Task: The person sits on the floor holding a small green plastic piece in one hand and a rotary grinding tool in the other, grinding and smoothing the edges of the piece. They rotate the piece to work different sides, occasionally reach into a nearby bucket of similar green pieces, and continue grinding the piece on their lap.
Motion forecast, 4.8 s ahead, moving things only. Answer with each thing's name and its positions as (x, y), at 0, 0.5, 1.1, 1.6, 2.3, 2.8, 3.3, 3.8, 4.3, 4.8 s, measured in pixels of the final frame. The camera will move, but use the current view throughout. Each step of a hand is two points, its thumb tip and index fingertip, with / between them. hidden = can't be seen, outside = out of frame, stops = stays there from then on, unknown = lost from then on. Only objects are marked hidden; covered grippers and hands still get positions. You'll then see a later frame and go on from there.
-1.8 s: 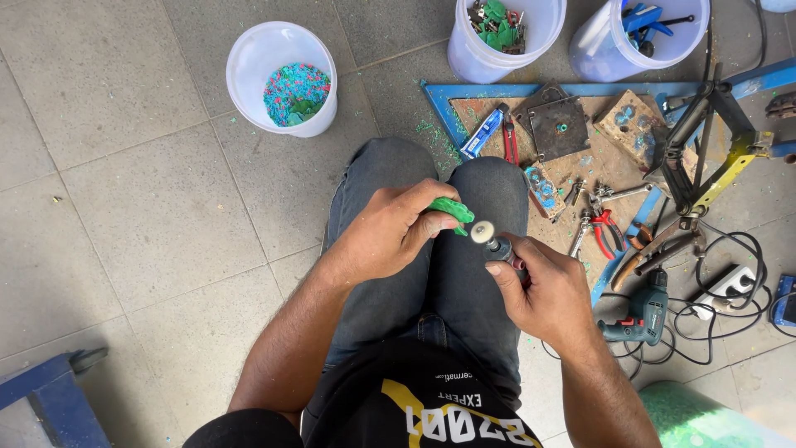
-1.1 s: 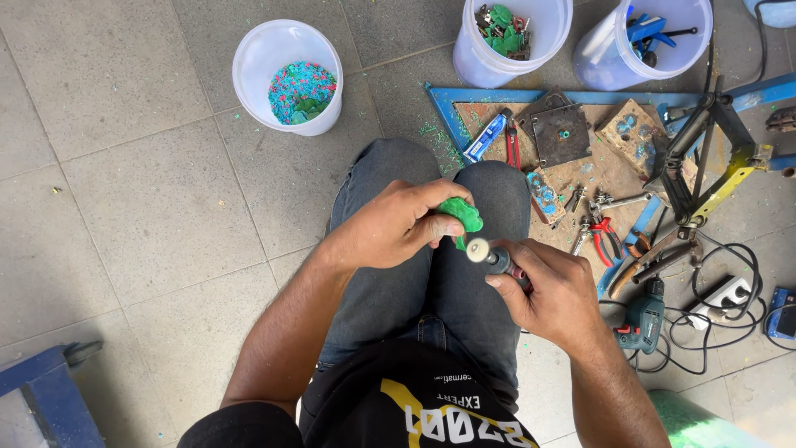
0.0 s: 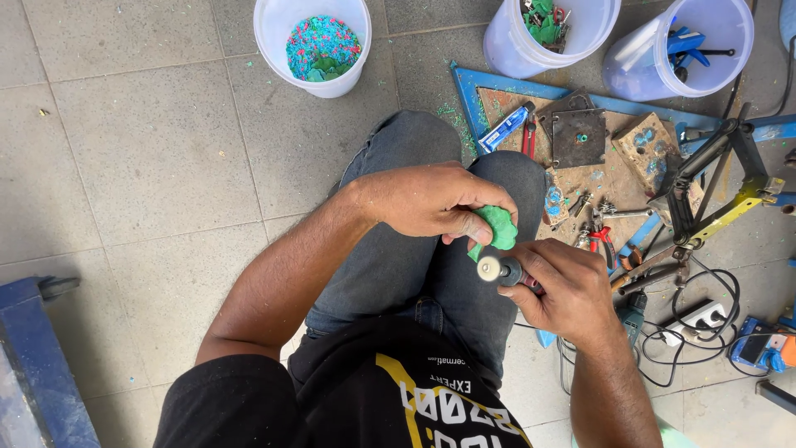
green flower-shaped plastic piece: (496, 228) (500, 222) (510, 205) (518, 180) (511, 176) (650, 319) (589, 229) (473, 194) (473, 215) (479, 219)
rotary grinding tool: (516, 274) (525, 270) (527, 256) (528, 240) (533, 232) (522, 239) (512, 245) (502, 252) (517, 245) (514, 243)
left hand: (490, 240)/(512, 228) (495, 233)/(518, 220) (505, 204)/(516, 196) (496, 192)/(519, 169) (494, 189)/(511, 167) (645, 340)/(657, 324) (584, 236)/(594, 236) (469, 200)/(477, 182) (474, 219)/(477, 216) (481, 223)/(482, 220)
right hand: (493, 288)/(512, 251) (500, 281)/(513, 251) (507, 258)/(522, 237) (512, 243)/(525, 238) (516, 232)/(533, 228) unknown

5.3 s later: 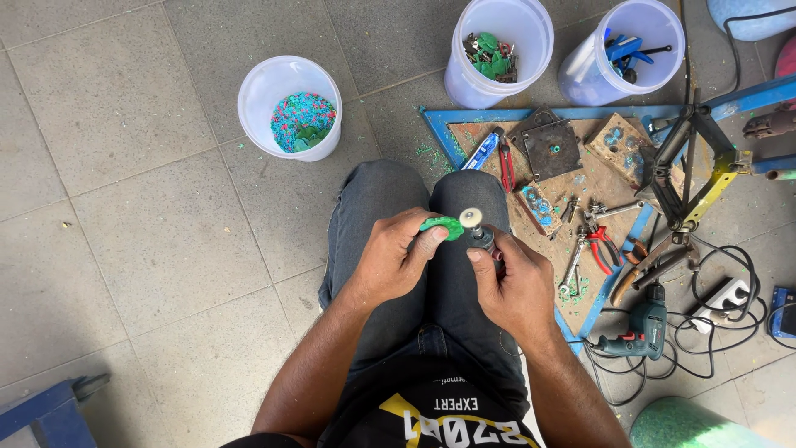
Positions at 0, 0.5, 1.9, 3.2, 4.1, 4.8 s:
rotary grinding tool: (486, 244) (485, 244) (485, 255) stops
left hand: (445, 232)/(447, 228) (445, 233)/(447, 228) (442, 239)/(452, 211) (441, 238)/(436, 235) (441, 235)/(440, 228) (440, 234)/(445, 220)
right hand: (469, 249)/(481, 227) (468, 250)/(482, 230) (467, 259)/(482, 238) (467, 270)/(483, 240) stops

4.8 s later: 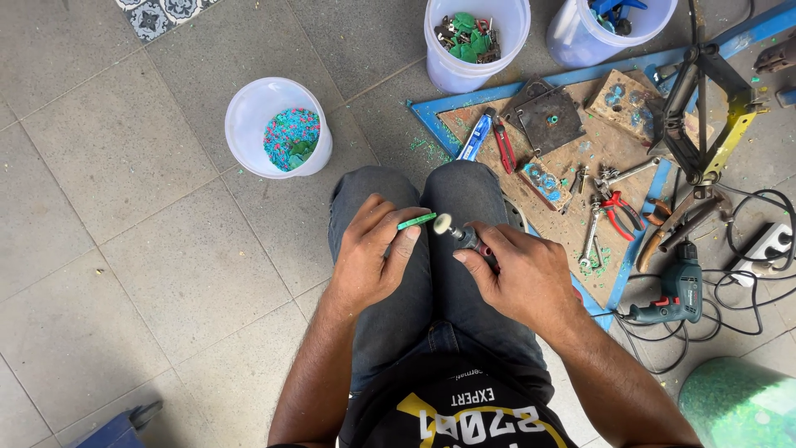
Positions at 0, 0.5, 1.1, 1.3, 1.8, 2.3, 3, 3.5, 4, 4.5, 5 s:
green flower-shaped plastic piece: (417, 220) (420, 221) (417, 224) (416, 224) (411, 220) (415, 217) (421, 226) (422, 226) (421, 219) (432, 230) (431, 232)
rotary grinding tool: (474, 243) (471, 244) (466, 245) (462, 250) (473, 244) (471, 243) (484, 251) (483, 246) (493, 251) (488, 256) (486, 255)
left hand: (420, 226)/(424, 210) (421, 228)/(428, 210) (421, 230)/(426, 207) (419, 231)/(424, 208) (412, 226)/(414, 230) (417, 224)/(416, 228) (418, 220)/(415, 229) (423, 224)/(413, 235) (419, 228)/(423, 212) (427, 236)/(426, 233) (430, 237)/(426, 237)
right hand: (456, 257)/(471, 228) (454, 258)/(469, 229) (449, 260)/(466, 233) (447, 262)/(464, 234) (458, 256)/(474, 230) (454, 257)/(470, 231) (466, 261)/(473, 230) (465, 260)/(472, 229) (476, 263)/(485, 235) stops

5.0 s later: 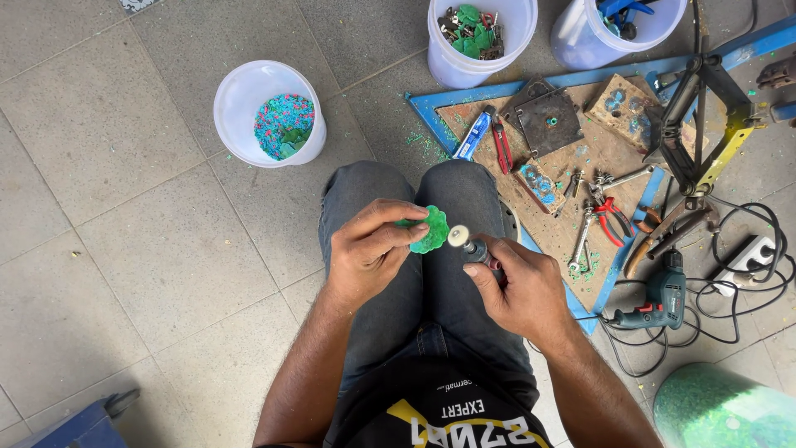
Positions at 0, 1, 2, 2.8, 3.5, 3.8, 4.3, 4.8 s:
left hand: (426, 235)/(422, 235) (425, 236)/(427, 224) (426, 234)/(429, 223) (426, 226)/(424, 213) (435, 232)/(435, 218) (431, 231)/(430, 219) (428, 233)/(428, 219) (428, 231)/(426, 211)

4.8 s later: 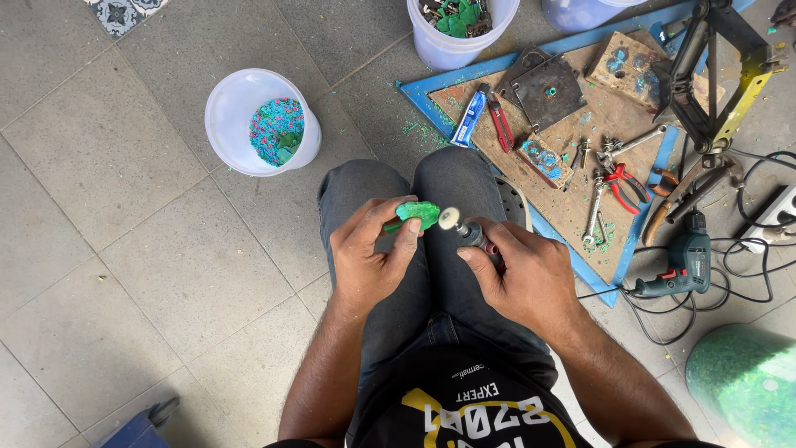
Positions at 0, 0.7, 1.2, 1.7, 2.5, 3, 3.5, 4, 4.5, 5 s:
green flower-shaped plastic piece: (418, 214) (422, 216) (412, 211) (398, 211) (416, 223) (418, 229) (421, 231) (422, 229) (415, 223) (413, 220)
rotary grinding tool: (479, 239) (467, 243) (459, 247) (471, 247) (480, 241) (476, 254) (479, 249) (481, 249) (481, 246) (475, 248)
left hand: (417, 221)/(412, 201) (424, 220)/(415, 210) (415, 221)/(408, 207) (400, 215)/(396, 198) (417, 226)/(415, 207) (416, 230)/(418, 209) (421, 233)/(422, 211) (423, 231)/(424, 209) (418, 232)/(415, 207) (417, 228)/(411, 206)
right hand: (460, 251)/(474, 221) (452, 253)/(466, 225) (446, 259)/(461, 232) (459, 260)/(472, 232) (463, 254)/(473, 226) (456, 266)/(464, 231) stops

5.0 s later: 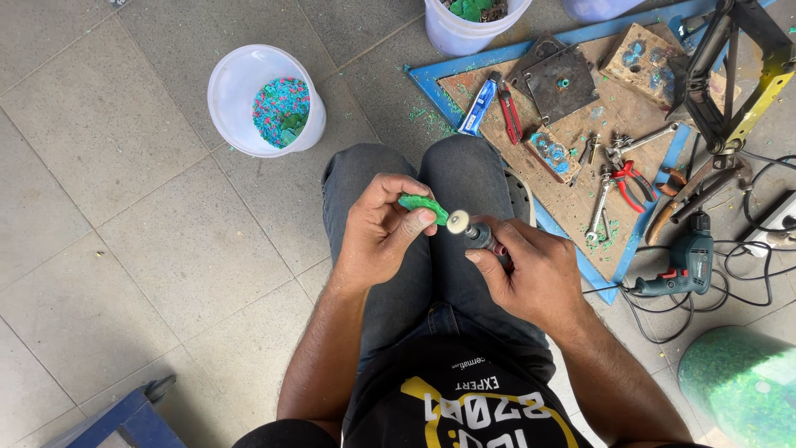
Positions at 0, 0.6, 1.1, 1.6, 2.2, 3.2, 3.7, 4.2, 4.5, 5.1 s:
green flower-shaped plastic piece: (425, 208) (423, 212) (437, 234) (435, 231) (438, 233) (437, 234) (405, 202) (378, 172) (414, 186) (437, 203)
rotary grinding tool: (486, 239) (493, 237) (498, 238) (496, 242) (497, 242) (502, 237) (525, 230) (546, 235) (539, 237) (489, 222)
left hand: (429, 216)/(424, 193) (430, 222)/(425, 202) (441, 242)/(432, 240) (443, 240)/(431, 238) (444, 240)/(434, 238) (443, 244)/(437, 241) (423, 213)/(416, 204) (402, 164)/(384, 169) (394, 157)/(411, 173) (429, 175)/(437, 186)
right hand: (468, 251)/(478, 218) (475, 251)/(487, 220) (480, 253)/(491, 222) (477, 256)/(489, 226) (478, 258)/(491, 225) (484, 256)/(497, 223) (511, 240)/(523, 216) (533, 242)/(548, 241) (527, 243)/(540, 253) (474, 235)/(484, 210)

